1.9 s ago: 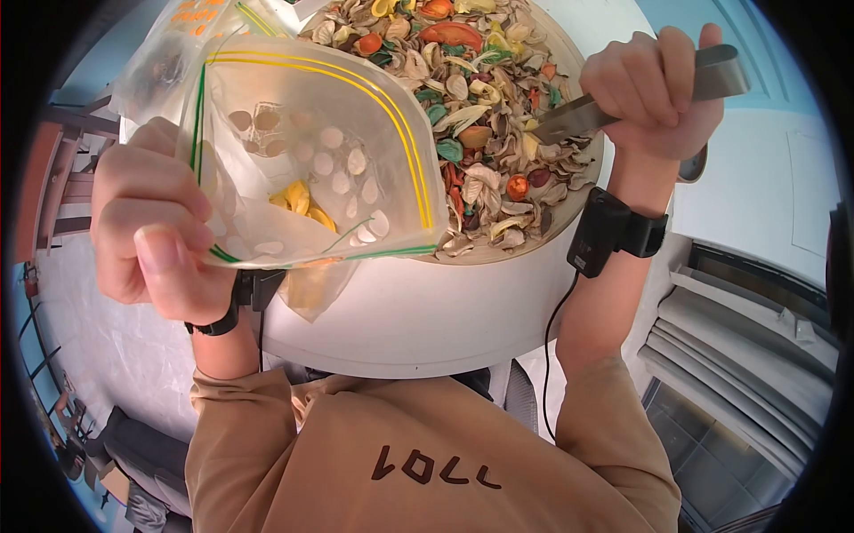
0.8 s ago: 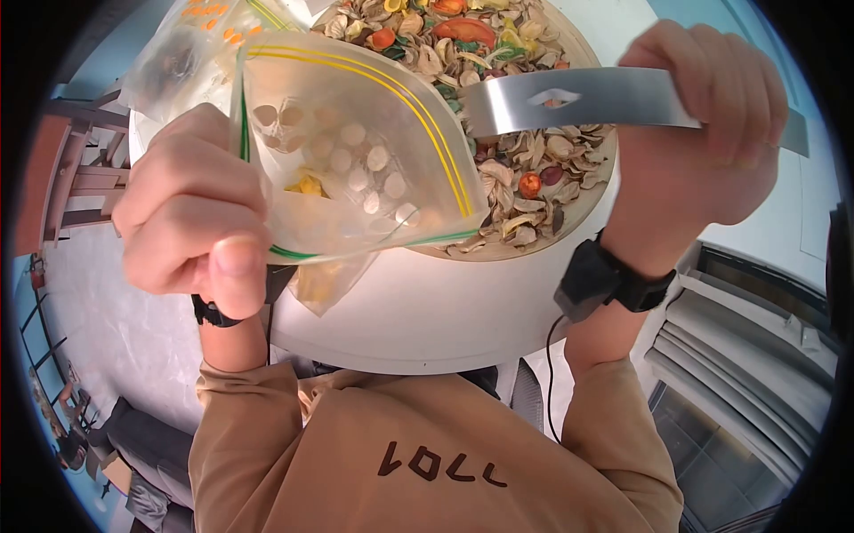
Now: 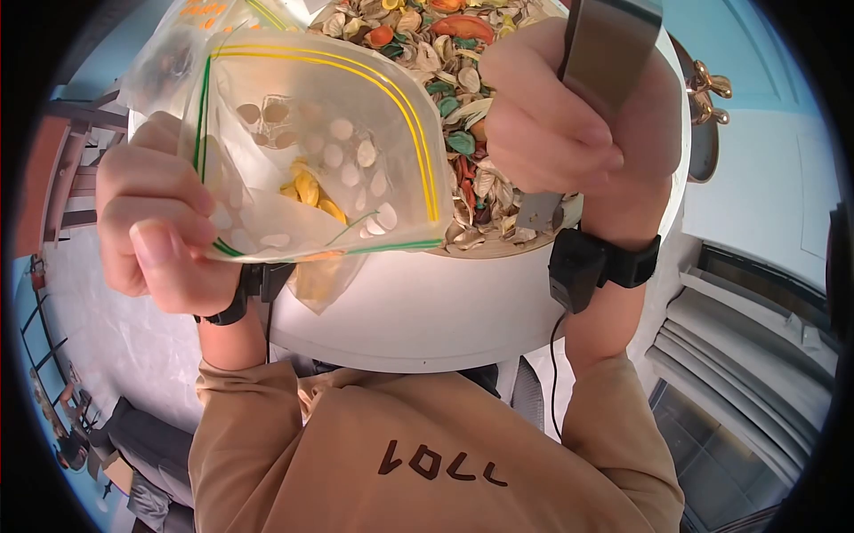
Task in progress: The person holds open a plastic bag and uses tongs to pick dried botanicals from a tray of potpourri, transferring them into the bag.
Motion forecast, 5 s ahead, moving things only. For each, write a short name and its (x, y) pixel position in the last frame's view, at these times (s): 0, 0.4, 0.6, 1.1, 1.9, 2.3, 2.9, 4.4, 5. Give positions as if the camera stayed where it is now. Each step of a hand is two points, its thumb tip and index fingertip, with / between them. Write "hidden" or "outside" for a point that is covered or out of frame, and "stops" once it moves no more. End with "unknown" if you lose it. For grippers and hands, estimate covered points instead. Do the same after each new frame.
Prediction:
clear zip bag with yellow and green seal: (320, 163) (322, 162) (321, 162) (327, 162) (325, 161) hidden hidden (342, 154) (338, 146)
metal tongs: (594, 87) (606, 88) (623, 94) (637, 100) (625, 105) (636, 96) (644, 103) (587, 92) (621, 76)
right hand: outside/(615, 110) outside/(627, 116) outside/(668, 95) outside/(704, 78) outside/(650, 137) outside/(662, 125) outside/(674, 128) (742, 54)/(742, 113) (721, 47)/(694, 40)

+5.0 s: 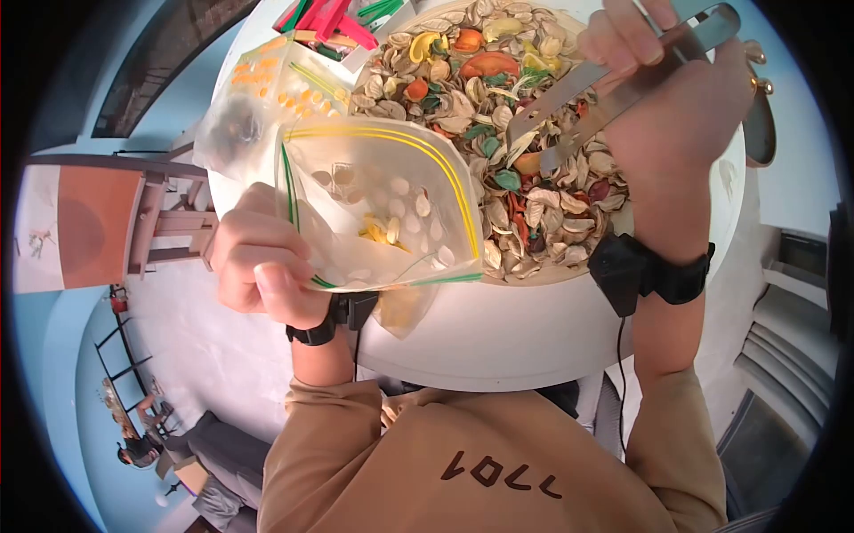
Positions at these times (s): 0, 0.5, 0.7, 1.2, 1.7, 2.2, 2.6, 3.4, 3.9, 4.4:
clear zip bag with yellow and green seal: (382, 213) (381, 211) (384, 208) (427, 208) (434, 214) (397, 213) (360, 221) (369, 217) stops
metal tongs: (624, 87) (609, 83) (612, 86) (635, 94) (597, 112) (632, 61) (605, 54) (580, 55) (609, 74) (613, 49)
long pale yellow dried husk: (520, 140) (520, 140) (520, 140) (517, 144) (447, 205) (420, 197) (384, 216) stops
left hand: (266, 269)/(298, 275) (268, 255)/(301, 260) (274, 250)/(303, 255) (363, 265)/(349, 249) (400, 267)/(385, 248) (295, 268)/(313, 265) (242, 290)/(281, 284) (250, 281)/(287, 277) (249, 274)/(287, 272) (251, 274)/(288, 271)
right hand: (711, 15)/(674, 22) (706, 24)/(650, 34) (704, 24)/(651, 50) (721, 37)/(694, 70) (718, 26)/(729, 84) (745, 46)/(707, 17) outside (558, 72)/(542, 12) (573, 145)/(552, 91) (571, 85)/(564, 43)

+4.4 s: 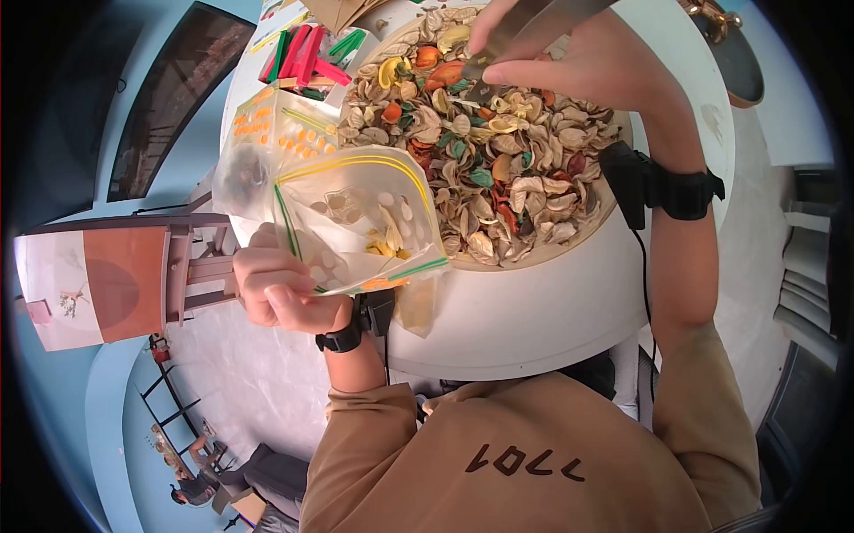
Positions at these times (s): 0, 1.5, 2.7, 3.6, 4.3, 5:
metal tongs: (527, 29) (515, 47) (533, 39) (526, 60) (535, 46) (531, 36)
small cream dried petal: hidden (481, 134) (464, 130) hidden hidden hidden
left hand: (270, 285)/(303, 282) (275, 281)/(308, 280) (282, 274)/(304, 284) (291, 266)/(313, 266) (289, 268)/(312, 273) unknown
right hand: (498, 75)/(484, 40) (494, 98)/(481, 77) (509, 82)/(508, 60) (505, 99)/(500, 51) (511, 96)/(505, 71) (506, 80)/(502, 53)

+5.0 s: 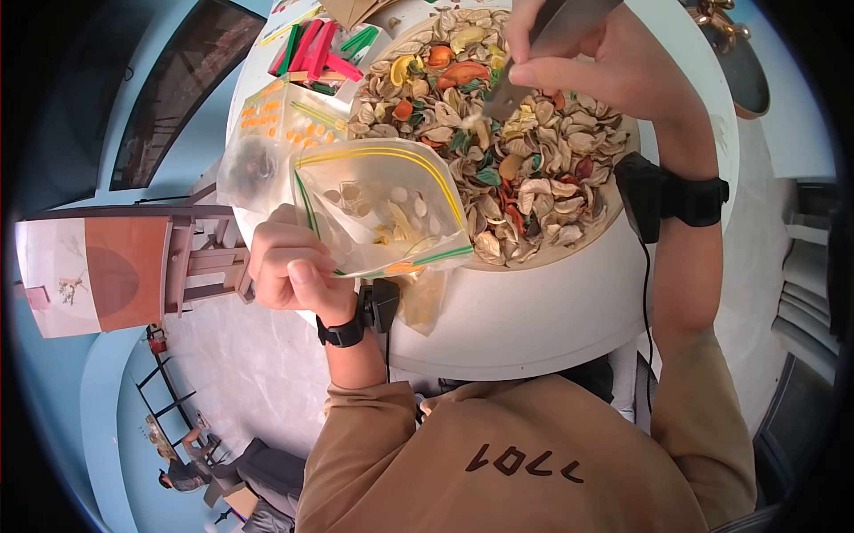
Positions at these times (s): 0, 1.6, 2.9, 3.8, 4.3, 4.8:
metal tongs: (550, 40) (512, 46) (528, 43) (530, 63) (521, 65) (530, 37)
ribbed cream dried botanical piece: (480, 132) (480, 132) (470, 128) (412, 181) hidden hidden
right hand: (523, 82)/(520, 56) (486, 105)/(481, 82) (491, 94)/(483, 75) (468, 146)/(470, 121) (473, 144)/(466, 104) (496, 73)/(498, 30)

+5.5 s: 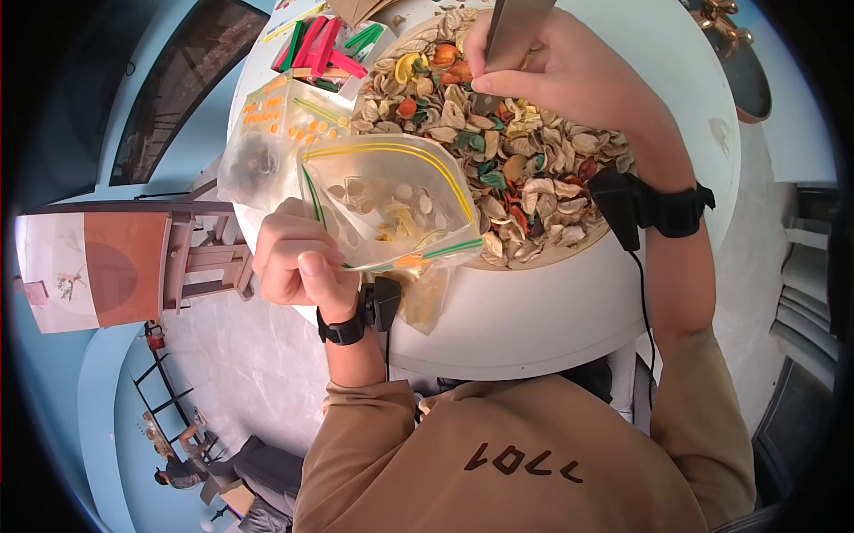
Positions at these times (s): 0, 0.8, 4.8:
metal tongs: (511, 33) (503, 43) (518, 49)
right hand: (493, 84)/(491, 69) (477, 110)/(477, 94) (501, 109)/(512, 106)

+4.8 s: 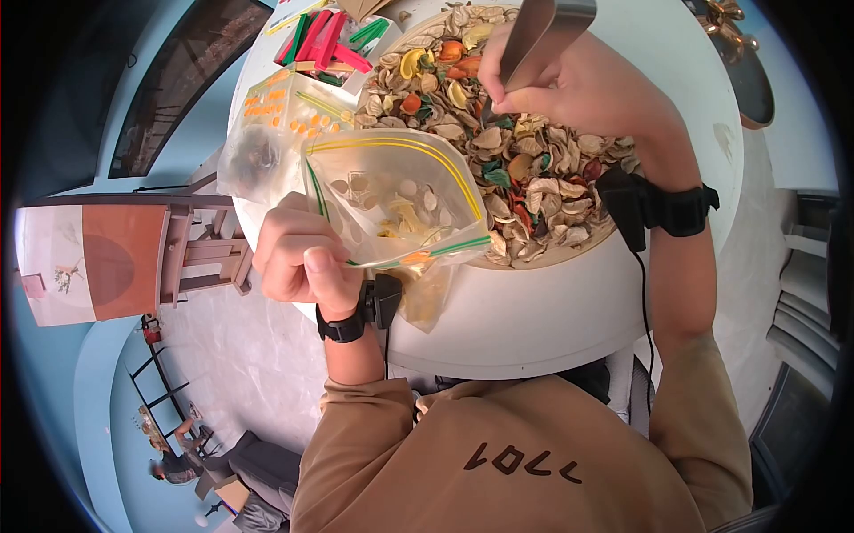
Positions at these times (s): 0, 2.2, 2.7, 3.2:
right hand: (511, 106)/(522, 104) (504, 112)/(500, 91) (509, 94)/(516, 71) (508, 107)/(516, 89)

